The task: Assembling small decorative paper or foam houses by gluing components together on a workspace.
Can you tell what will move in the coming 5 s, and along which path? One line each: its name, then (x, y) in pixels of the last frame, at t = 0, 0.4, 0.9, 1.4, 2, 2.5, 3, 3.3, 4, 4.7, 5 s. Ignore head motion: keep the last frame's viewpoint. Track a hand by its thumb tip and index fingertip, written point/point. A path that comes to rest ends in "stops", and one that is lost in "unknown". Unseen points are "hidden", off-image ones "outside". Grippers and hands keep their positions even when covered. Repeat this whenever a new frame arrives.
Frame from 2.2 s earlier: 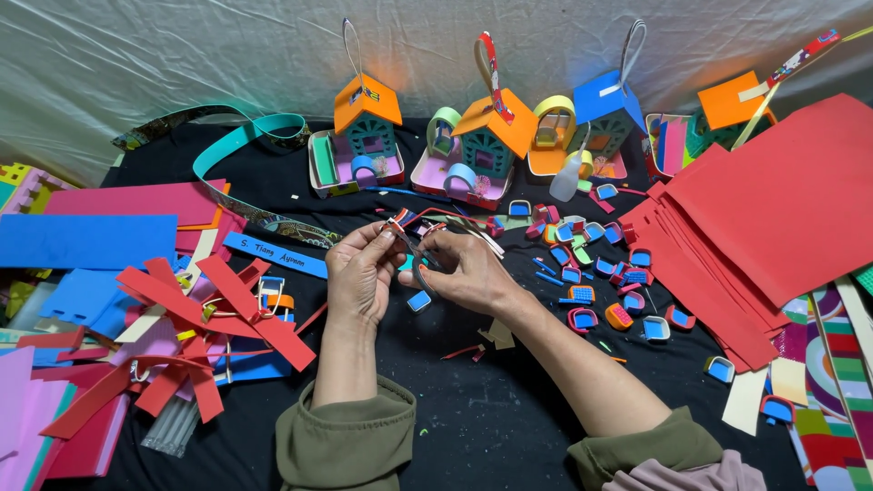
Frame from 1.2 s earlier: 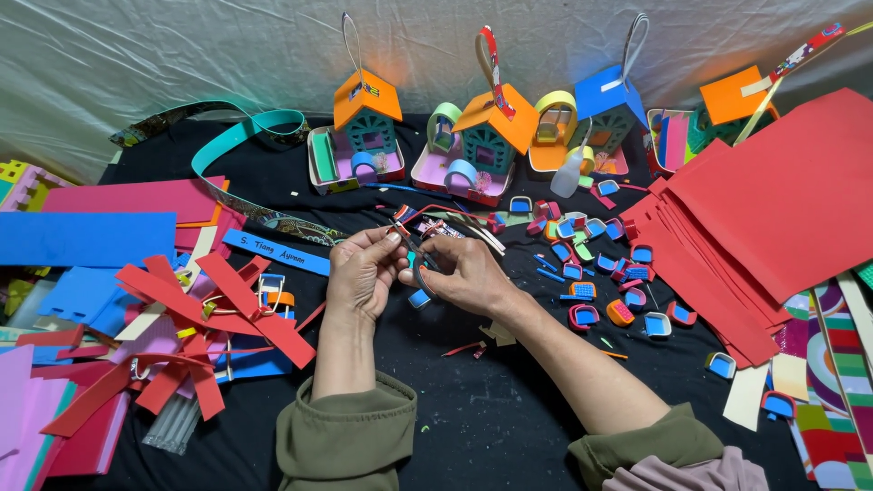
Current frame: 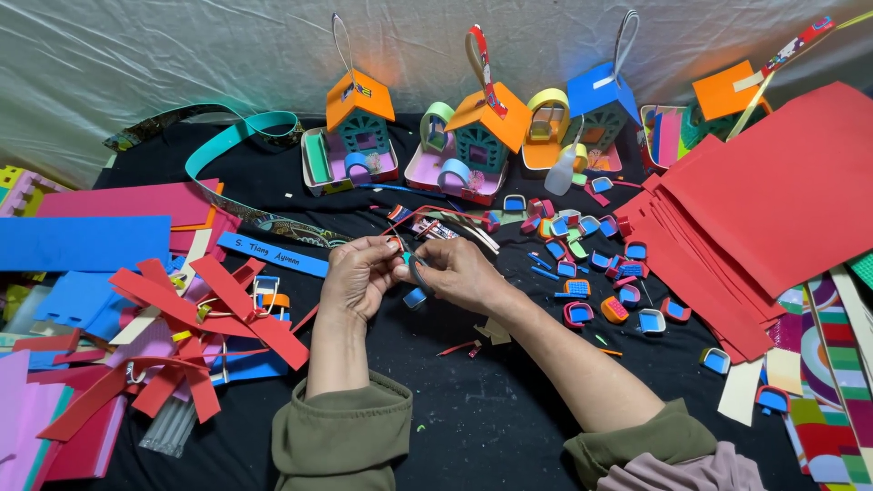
small scissors: (412, 258) (411, 251) (411, 252) (410, 253) (410, 253) (412, 255) (412, 256) (414, 256) (426, 244) (415, 249) (415, 248)
tiny red patterned foam piece: (393, 241) (382, 224) (386, 225) (386, 225) (383, 225) (385, 228) (392, 234) (394, 235) (385, 227) (392, 226) (392, 225)
left hand: (398, 244)/(397, 241) (383, 230)/(380, 225) (386, 231)/(384, 228) (386, 230)/(384, 226) (383, 230)/(382, 227) (385, 233)/(385, 231) (393, 239)/(391, 237) (394, 240)/(392, 238) (385, 232)/(384, 226) (394, 233)/(390, 225) (392, 234)/(388, 226)
right hand: (400, 267)/(407, 270) (406, 267)/(411, 260) (409, 275)/(409, 259) (409, 274)/(407, 263) (401, 275)/(406, 263) (404, 273)/(406, 259) (404, 276)/(404, 261) (405, 275)/(408, 265) (417, 260)/(421, 247) (413, 274)/(414, 250) (412, 273)/(413, 251)

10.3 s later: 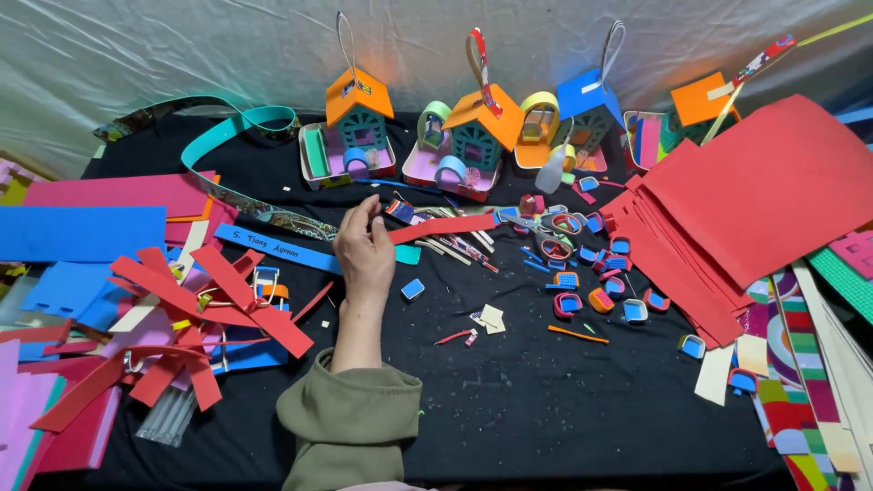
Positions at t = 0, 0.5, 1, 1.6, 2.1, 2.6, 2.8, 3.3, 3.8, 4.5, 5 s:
long red foam strip: (441, 226) (441, 226) (441, 226) (441, 226) (396, 228) (405, 216) (411, 205) (382, 207) (397, 209) (387, 198) (373, 195)
left hand: (374, 221)/(375, 198) (392, 215)/(402, 205) (394, 204)/(400, 199) (394, 211)/(390, 201) (384, 200)/(378, 203) (376, 196)/(374, 195) (395, 207)/(390, 197) (385, 203)/(390, 190) (375, 199)/(392, 187) (379, 208)/(379, 184) (365, 209)/(357, 179)

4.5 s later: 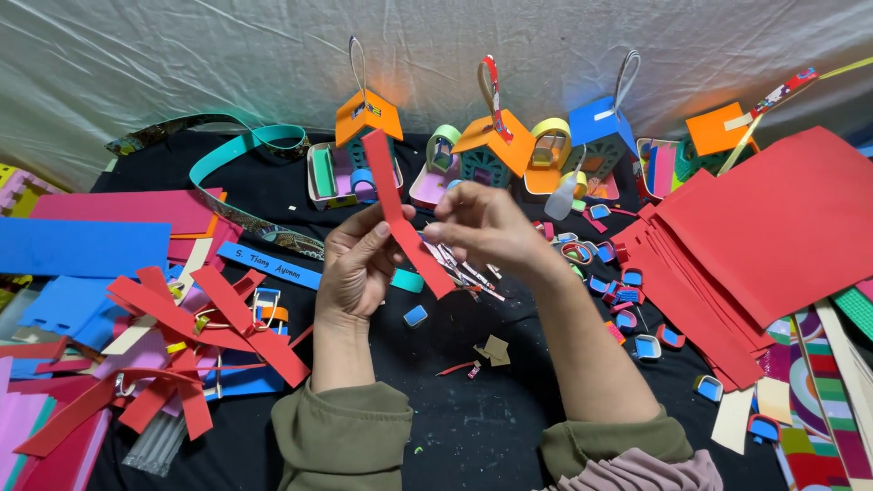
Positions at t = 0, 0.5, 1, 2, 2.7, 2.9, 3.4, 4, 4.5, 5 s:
long red foam strip: (397, 222) (383, 219) (379, 219) (367, 233) (375, 237) stops
white glue bottle: (561, 199) (563, 198) (566, 192) (484, 201) (474, 206) (475, 207) (476, 207) (478, 207) (479, 208) (489, 203)
left hand: (387, 226)/(388, 202) (373, 226)/(367, 196) (373, 225)/(365, 196) (382, 228)/(382, 197) (391, 236)/(391, 198) (392, 237)/(392, 200) stops
right hand: (433, 225)/(445, 209) (564, 201)/(589, 179) (561, 197)/(581, 178) (504, 197)/(488, 181) (482, 202)/(466, 191) (482, 202)/(466, 191) (483, 202)/(467, 190) (484, 201)/(469, 190) (484, 200)/(469, 191) (497, 193)/(482, 183)

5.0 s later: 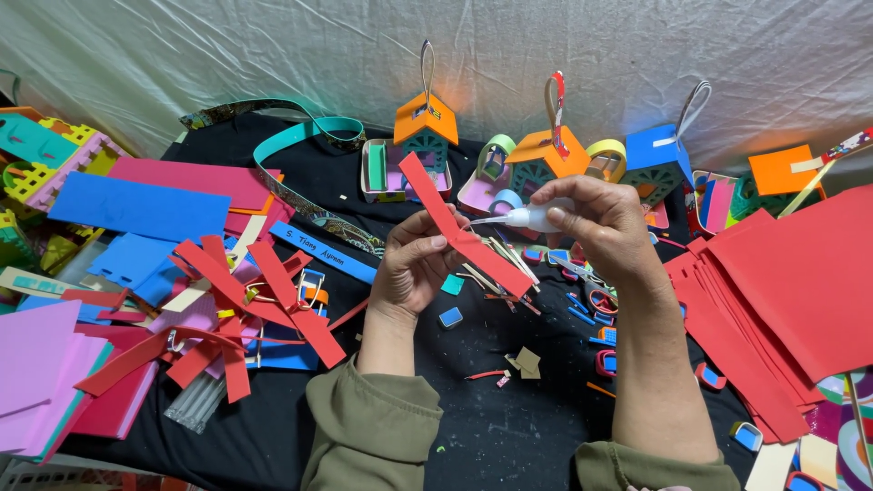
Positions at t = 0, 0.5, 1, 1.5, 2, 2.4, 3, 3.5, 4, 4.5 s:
long red foam strip: (453, 235) (453, 236) (452, 236) (452, 237) (453, 238) (454, 237) (448, 233) (442, 230) (425, 221) (415, 217)
white glue bottle: (540, 215) (536, 217) (536, 217) (540, 216) (536, 219) (536, 219) (678, 171) (616, 219) (608, 221) (608, 221)
left hand: (442, 241)/(448, 205) (443, 241)/(450, 208) (444, 241)/(451, 210) (445, 242)/(453, 211) (445, 243)/(452, 213) (445, 242)/(453, 213) (442, 241)/(453, 222) (433, 238)/(439, 210) (416, 230)/(417, 203) (406, 226)/(406, 200)
right hand: (551, 207)/(538, 196) (545, 210)/(531, 199) (546, 207)/(532, 198) (549, 207)/(535, 197) (542, 213)/(529, 204) (547, 211)/(535, 200) (663, 189)/(671, 150) (610, 226)/(625, 206) (632, 202)/(640, 192) (490, 276)/(465, 277)

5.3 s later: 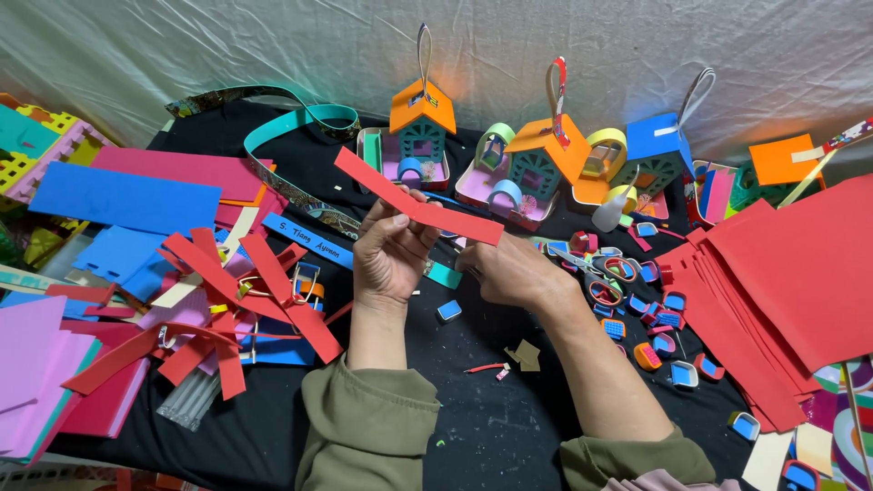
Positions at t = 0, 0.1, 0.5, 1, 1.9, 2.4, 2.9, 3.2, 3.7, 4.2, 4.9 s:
long red foam strip: (413, 210) (412, 210) (412, 210) (412, 209) (450, 227) (458, 231) (461, 230) (460, 229) (461, 230) (458, 225) (456, 221)
thin patterned foam sliver: hidden hidden hidden (470, 246) (477, 220) (465, 225) hidden hidden hidden hidden hidden
left hand: (405, 219)/(405, 190) (404, 219)/(403, 190) (404, 220)/(403, 190) (404, 220)/(403, 190) (441, 232)/(442, 206) (448, 233)/(448, 206) (456, 235)/(451, 206) (456, 235)/(451, 206) (456, 233)/(451, 206) (454, 230)/(450, 205) (450, 224)/(446, 199)
right hand: (481, 276)/(468, 273) (484, 276)/(472, 273) (483, 278)/(473, 279) (487, 257)/(490, 261) (484, 223)/(484, 205) (472, 222)/(472, 210) (472, 222)/(473, 210) (471, 223)/(473, 211) (468, 221)/(471, 210) (465, 221)/(467, 211) (461, 219)/(465, 210)

